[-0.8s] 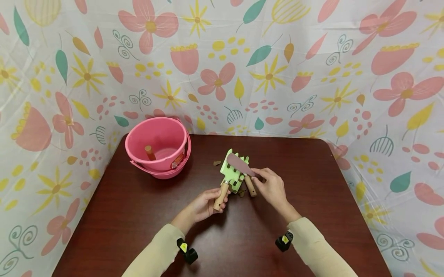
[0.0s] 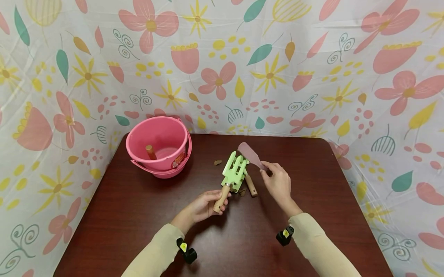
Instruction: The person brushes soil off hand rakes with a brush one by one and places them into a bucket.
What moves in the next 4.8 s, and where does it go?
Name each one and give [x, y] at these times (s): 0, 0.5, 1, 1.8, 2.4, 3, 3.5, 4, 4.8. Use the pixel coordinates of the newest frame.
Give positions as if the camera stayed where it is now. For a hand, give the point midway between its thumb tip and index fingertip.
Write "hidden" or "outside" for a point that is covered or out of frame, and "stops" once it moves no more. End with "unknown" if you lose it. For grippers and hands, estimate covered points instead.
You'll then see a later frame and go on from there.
green hand fork with wooden handle: [228, 181] [224, 180] [219, 176] [217, 166] [210, 163] [200, 158] [182, 144] [170, 136] [155, 133]
mauve cleaning brush: [254, 158] [258, 161] [261, 164] [266, 167] [267, 168] [269, 169] stops
left hand: [233, 195] [230, 192] [222, 188] [213, 175] [203, 165] [193, 155] [175, 144] [163, 138] [151, 134]
right hand: [268, 166] [272, 169] [277, 173] [282, 175] [283, 177] [286, 178] stops

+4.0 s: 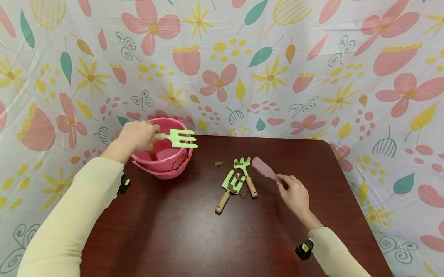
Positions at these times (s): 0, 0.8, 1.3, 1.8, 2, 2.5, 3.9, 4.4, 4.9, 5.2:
green hand fork with wooden handle: [171, 137] [156, 134] [160, 138] [159, 143] [159, 145] [163, 149] hidden [149, 157] stops
left hand: [164, 139] [153, 135] [156, 139] [159, 142] [159, 146] [163, 148] [171, 145] [191, 154] [209, 166] [212, 175]
right hand: [285, 179] [287, 181] [288, 182] [288, 184] [287, 184] stops

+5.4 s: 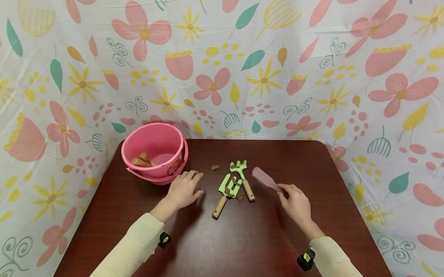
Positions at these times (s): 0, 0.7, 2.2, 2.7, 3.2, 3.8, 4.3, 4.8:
green hand fork with wooden handle: [225, 195] [225, 195] [223, 193] [218, 192] [212, 187] stops
mauve cleaning brush: [268, 181] [267, 181] [266, 184] [262, 185] [256, 184] [250, 183] [243, 185] [237, 188]
left hand: [210, 183] [221, 195] [223, 202] [218, 199] [209, 193] [205, 190] stops
right hand: [285, 189] [283, 190] [283, 193] [279, 193] [273, 191] [268, 190] [260, 191] [256, 193]

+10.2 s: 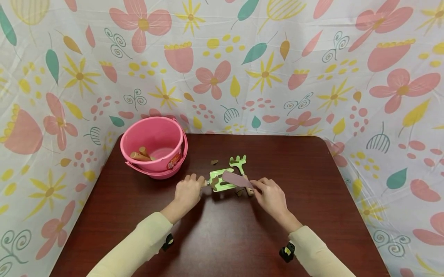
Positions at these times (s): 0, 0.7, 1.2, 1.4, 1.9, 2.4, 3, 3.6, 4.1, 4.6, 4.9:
mauve cleaning brush: [240, 181] [250, 179] [245, 179] [238, 180] [230, 184] [233, 187] [244, 181] [240, 180] [231, 182] [233, 181] [236, 182]
right hand: [259, 185] [269, 184] [264, 184] [257, 185] [250, 188] [253, 190] [264, 186] [259, 185] [250, 185] [252, 185] [255, 185]

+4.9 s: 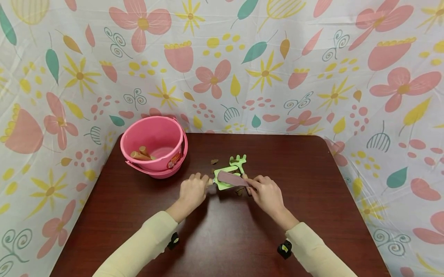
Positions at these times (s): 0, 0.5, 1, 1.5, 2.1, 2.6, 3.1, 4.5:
green hand fork with wooden handle: [216, 180] [213, 179] [212, 180] [214, 180] [216, 181] [215, 180] [211, 180] [207, 174]
mauve cleaning brush: [236, 181] [241, 179] [247, 177] [235, 179] [232, 179] [237, 178] [246, 177] [258, 175]
right hand: [255, 184] [260, 184] [266, 182] [255, 183] [251, 182] [257, 183] [265, 181] [277, 181]

